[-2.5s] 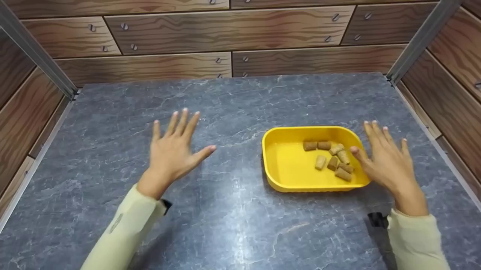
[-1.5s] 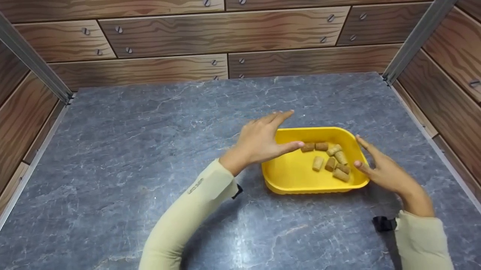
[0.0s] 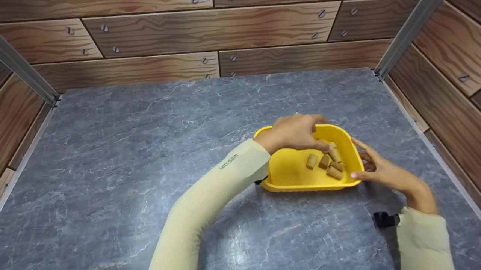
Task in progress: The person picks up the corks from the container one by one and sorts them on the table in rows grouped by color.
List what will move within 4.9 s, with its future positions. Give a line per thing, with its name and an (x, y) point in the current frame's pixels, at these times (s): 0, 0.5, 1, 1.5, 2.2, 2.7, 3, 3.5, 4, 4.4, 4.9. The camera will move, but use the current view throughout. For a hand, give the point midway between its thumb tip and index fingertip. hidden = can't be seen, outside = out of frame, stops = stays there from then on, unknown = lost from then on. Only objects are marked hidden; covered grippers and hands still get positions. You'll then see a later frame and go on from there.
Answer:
light beige cork: (312, 161) (312, 161) (312, 161) (312, 161) (312, 161) (313, 160) (314, 160) (324, 155) (320, 145) (301, 140) (265, 137)
left hand: (335, 139) (341, 138) (329, 151) (322, 160) (318, 164) (316, 167) (316, 167) (329, 161) (326, 151) (307, 146) (273, 143)

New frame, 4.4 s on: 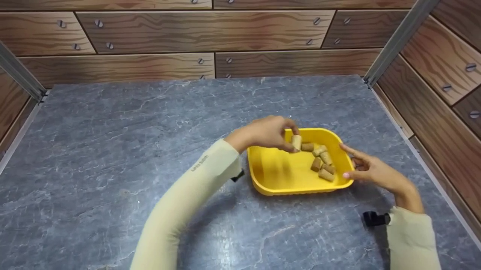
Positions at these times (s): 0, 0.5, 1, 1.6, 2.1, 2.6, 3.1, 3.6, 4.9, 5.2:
light beige cork: (297, 143) (262, 138) (224, 138) (207, 155) (217, 156) stops
left hand: (302, 148) (269, 144) (232, 146) (216, 159) (226, 161) (226, 162) (235, 146) (264, 135) (331, 132) (329, 138)

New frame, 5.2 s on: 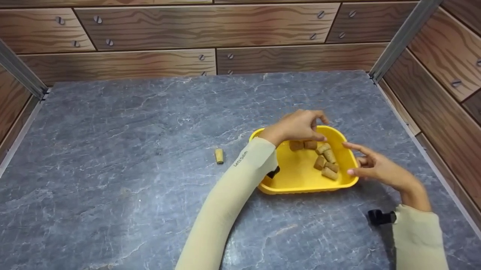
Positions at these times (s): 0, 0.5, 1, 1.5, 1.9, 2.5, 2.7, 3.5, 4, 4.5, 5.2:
brown cork: (320, 163) (320, 163) (320, 163) (320, 163) (321, 161) (320, 163) (320, 162) (323, 152) (325, 156) (296, 152) (255, 172)
left hand: (332, 136) (330, 146) (328, 156) (325, 165) (324, 166) (321, 168) (321, 166) (327, 158) (328, 162) (302, 158) (261, 176)

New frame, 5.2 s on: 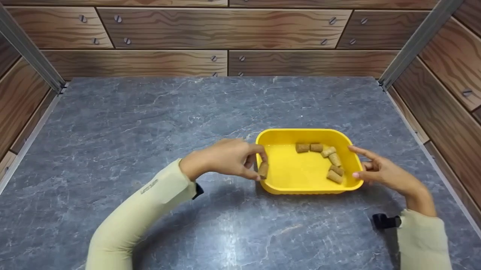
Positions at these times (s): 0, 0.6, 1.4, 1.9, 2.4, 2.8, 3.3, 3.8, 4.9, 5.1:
brown cork: (263, 170) (233, 175) (232, 183) (231, 185) (231, 185) (229, 186) stops
left hand: (269, 175) (240, 180) (238, 187) (236, 189) (236, 190) (235, 191) (250, 169) (284, 146) (353, 143) (351, 146)

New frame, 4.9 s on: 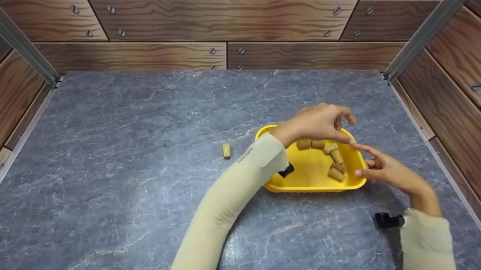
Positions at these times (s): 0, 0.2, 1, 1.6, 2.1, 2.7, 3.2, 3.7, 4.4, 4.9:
left hand: (356, 140) (354, 143) (341, 162) (340, 168) (337, 164) (334, 162) (335, 162) (336, 162) (338, 162) (342, 161)

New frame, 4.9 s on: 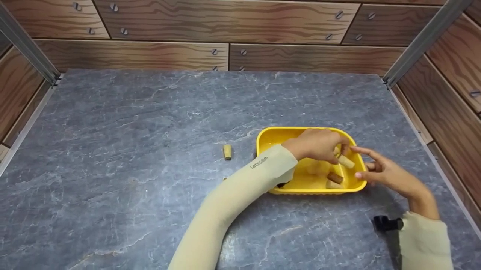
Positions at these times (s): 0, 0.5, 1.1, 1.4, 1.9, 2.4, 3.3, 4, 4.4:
light beige cork: (346, 161) (329, 148) (287, 133) (253, 129) (215, 144) (214, 150) stops
left hand: (343, 164) (328, 151) (286, 136) (254, 133) (219, 147) (218, 152) (219, 153) (219, 156) (219, 157)

